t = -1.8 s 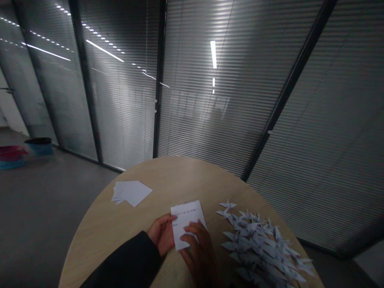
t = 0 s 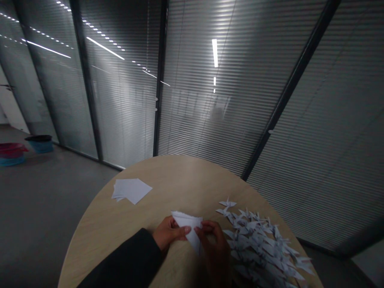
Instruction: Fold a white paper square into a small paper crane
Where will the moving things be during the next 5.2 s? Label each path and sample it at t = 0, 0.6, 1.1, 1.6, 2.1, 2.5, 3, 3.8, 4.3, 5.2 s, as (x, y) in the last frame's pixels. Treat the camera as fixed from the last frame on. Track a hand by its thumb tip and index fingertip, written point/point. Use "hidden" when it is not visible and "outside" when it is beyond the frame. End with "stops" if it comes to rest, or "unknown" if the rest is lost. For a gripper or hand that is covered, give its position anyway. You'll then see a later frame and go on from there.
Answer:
left hand: (190, 229)/(195, 223) (191, 228)/(188, 227) (190, 228)/(188, 226) (191, 228)/(187, 226) (191, 228)/(188, 227) (190, 226)/(187, 223) (184, 214)/(181, 213) (177, 207)/(178, 215) (188, 220)/(184, 214) (181, 210)/(181, 212)
right hand: (198, 226)/(203, 225) (198, 227)/(198, 230) (196, 227)/(196, 230) (197, 227)/(196, 230) (197, 227)/(196, 229) (197, 226)/(195, 230) (198, 225)/(195, 230) stops

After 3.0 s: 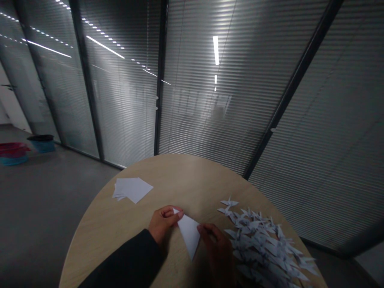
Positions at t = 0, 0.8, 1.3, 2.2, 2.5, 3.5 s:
left hand: (186, 213)/(183, 212) (179, 206)/(180, 214) (190, 220)/(186, 213) (182, 209)/(182, 212) (192, 223)/(194, 234) (198, 232)/(200, 249)
right hand: (200, 225)/(197, 229) (202, 224)/(199, 227) (202, 225)/(198, 228) (202, 224)/(199, 227) (203, 225)/(200, 229) (207, 223)/(205, 226)

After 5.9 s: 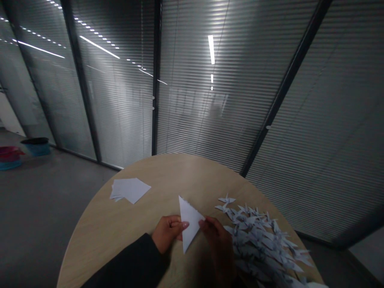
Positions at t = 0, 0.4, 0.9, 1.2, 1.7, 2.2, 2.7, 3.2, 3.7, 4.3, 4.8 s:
white paper square: (190, 223) (187, 230) (186, 234) (186, 235) (184, 236) (183, 238) (184, 239) (190, 226) (187, 224) (180, 208) (178, 210)
left hand: (192, 223)/(190, 229) (187, 232)/(183, 222) (185, 240)/(187, 230) (185, 245)/(188, 231) (183, 248)/(188, 234) (178, 264)/(186, 247) outside/(182, 271) unknown
right hand: (201, 220)/(201, 220) (199, 228)/(200, 219) (195, 238)/(183, 221) (192, 242)/(182, 222) (190, 229)/(184, 213) (195, 236)/(183, 214) (196, 236)/(184, 214) (199, 234)/(191, 211) (203, 226)/(193, 211) (194, 221)/(190, 205) (193, 220)/(187, 223)

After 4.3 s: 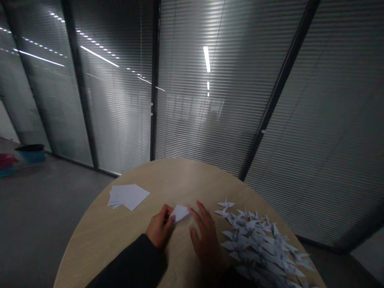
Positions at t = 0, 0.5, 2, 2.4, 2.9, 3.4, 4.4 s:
white paper square: (180, 214) (177, 215) (174, 218) (181, 220) (182, 221) (180, 222) (181, 228)
right hand: (194, 226)/(190, 210) (193, 226)/(187, 228) (177, 235)/(173, 235) (190, 222)/(187, 228) (190, 222)/(188, 228) (187, 223)/(191, 224) (187, 225)/(188, 234)

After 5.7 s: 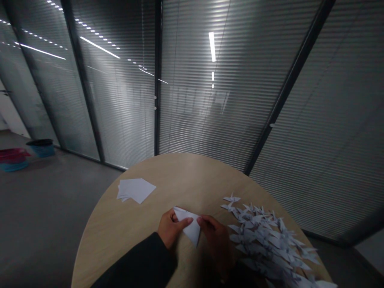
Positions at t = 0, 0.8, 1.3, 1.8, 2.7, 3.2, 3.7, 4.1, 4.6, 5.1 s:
white paper square: (190, 223) (190, 225) (178, 229) (178, 228) (188, 215) (191, 213) (194, 211) (194, 209) (194, 208) (199, 206)
left hand: (194, 218)/(187, 215) (180, 203)/(177, 211) (170, 201)/(170, 211) (175, 201)/(176, 207) (187, 209)/(186, 215) (186, 209)/(183, 218) (189, 212)/(187, 219) (187, 211)/(183, 221) (187, 210)/(186, 215) (187, 212)/(182, 222)
right hand: (199, 216)/(196, 220) (199, 216)/(197, 221) (187, 225)/(187, 232) unknown

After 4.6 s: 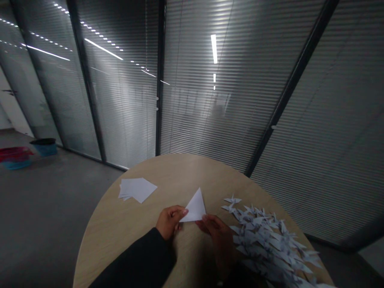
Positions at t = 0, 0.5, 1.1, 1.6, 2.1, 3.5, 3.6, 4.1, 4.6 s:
white paper square: (196, 208) (200, 205) (200, 206) (192, 215) (196, 213) (194, 220) (197, 221) (184, 205) (190, 212)
left hand: (189, 209)/(188, 215) (188, 211)/(184, 221) (185, 208)/(181, 225) (189, 214)/(185, 219) (192, 215)/(190, 221) (188, 212)/(184, 218) (191, 214)/(186, 220) (179, 199)/(175, 211) (180, 201)/(176, 209)
right hand: (203, 214)/(202, 217) (207, 212)/(207, 215) (207, 213)/(207, 216) (201, 215)/(201, 219) (187, 225)/(185, 235) (185, 228)/(185, 232) (186, 227)/(187, 231) (189, 226)/(187, 235) (200, 216)/(197, 215)

